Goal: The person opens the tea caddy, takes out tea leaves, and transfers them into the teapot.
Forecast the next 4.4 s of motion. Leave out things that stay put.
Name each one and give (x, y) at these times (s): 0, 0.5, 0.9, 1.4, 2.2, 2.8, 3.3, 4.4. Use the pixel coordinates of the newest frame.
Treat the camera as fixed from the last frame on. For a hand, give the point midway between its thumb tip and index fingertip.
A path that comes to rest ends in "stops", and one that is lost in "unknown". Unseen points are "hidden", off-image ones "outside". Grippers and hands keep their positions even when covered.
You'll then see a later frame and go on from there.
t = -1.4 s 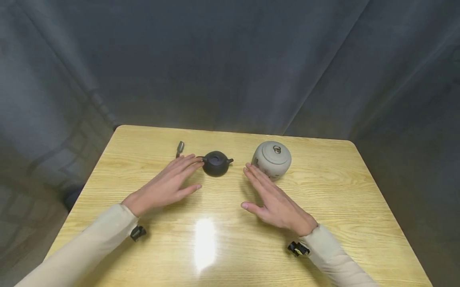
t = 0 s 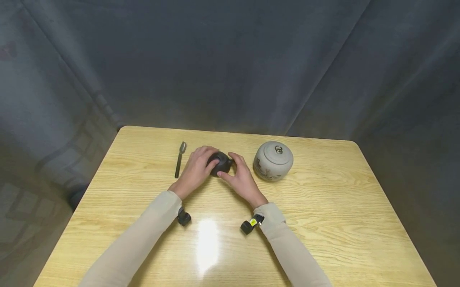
small dark teapot lid: (219, 159) (219, 160) (220, 159) (219, 159) (210, 157) (196, 168) (193, 175) (192, 179)
left hand: (221, 156) (222, 157) (222, 158) (221, 157) (212, 157) (196, 168) (194, 176) (192, 176)

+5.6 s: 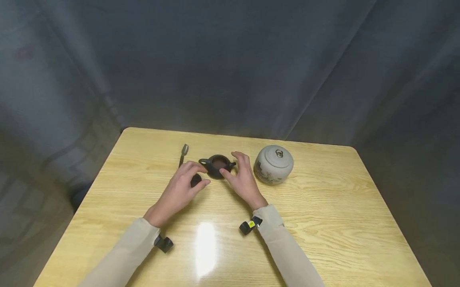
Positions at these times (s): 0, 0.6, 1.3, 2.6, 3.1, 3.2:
left hand: (210, 178) (237, 176) (255, 164) (277, 158) stops
right hand: (229, 161) (246, 162) (285, 148) (282, 151) stops

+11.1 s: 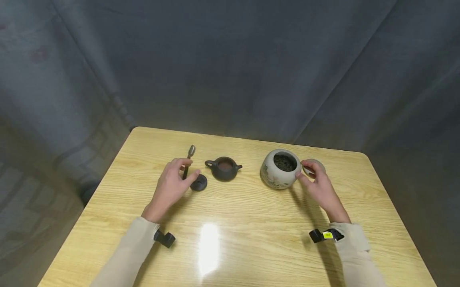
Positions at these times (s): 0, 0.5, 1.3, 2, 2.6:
dark slender tea scoop: (188, 161) (188, 161) (187, 160) (181, 152) (191, 147)
left hand: (196, 168) (184, 172) (183, 174) (174, 153) (183, 146)

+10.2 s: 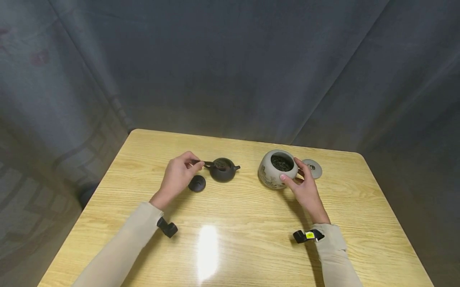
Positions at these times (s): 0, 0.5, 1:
dark slender tea scoop: (208, 163) (213, 164) (223, 158)
left hand: (204, 165) (213, 169) (215, 159)

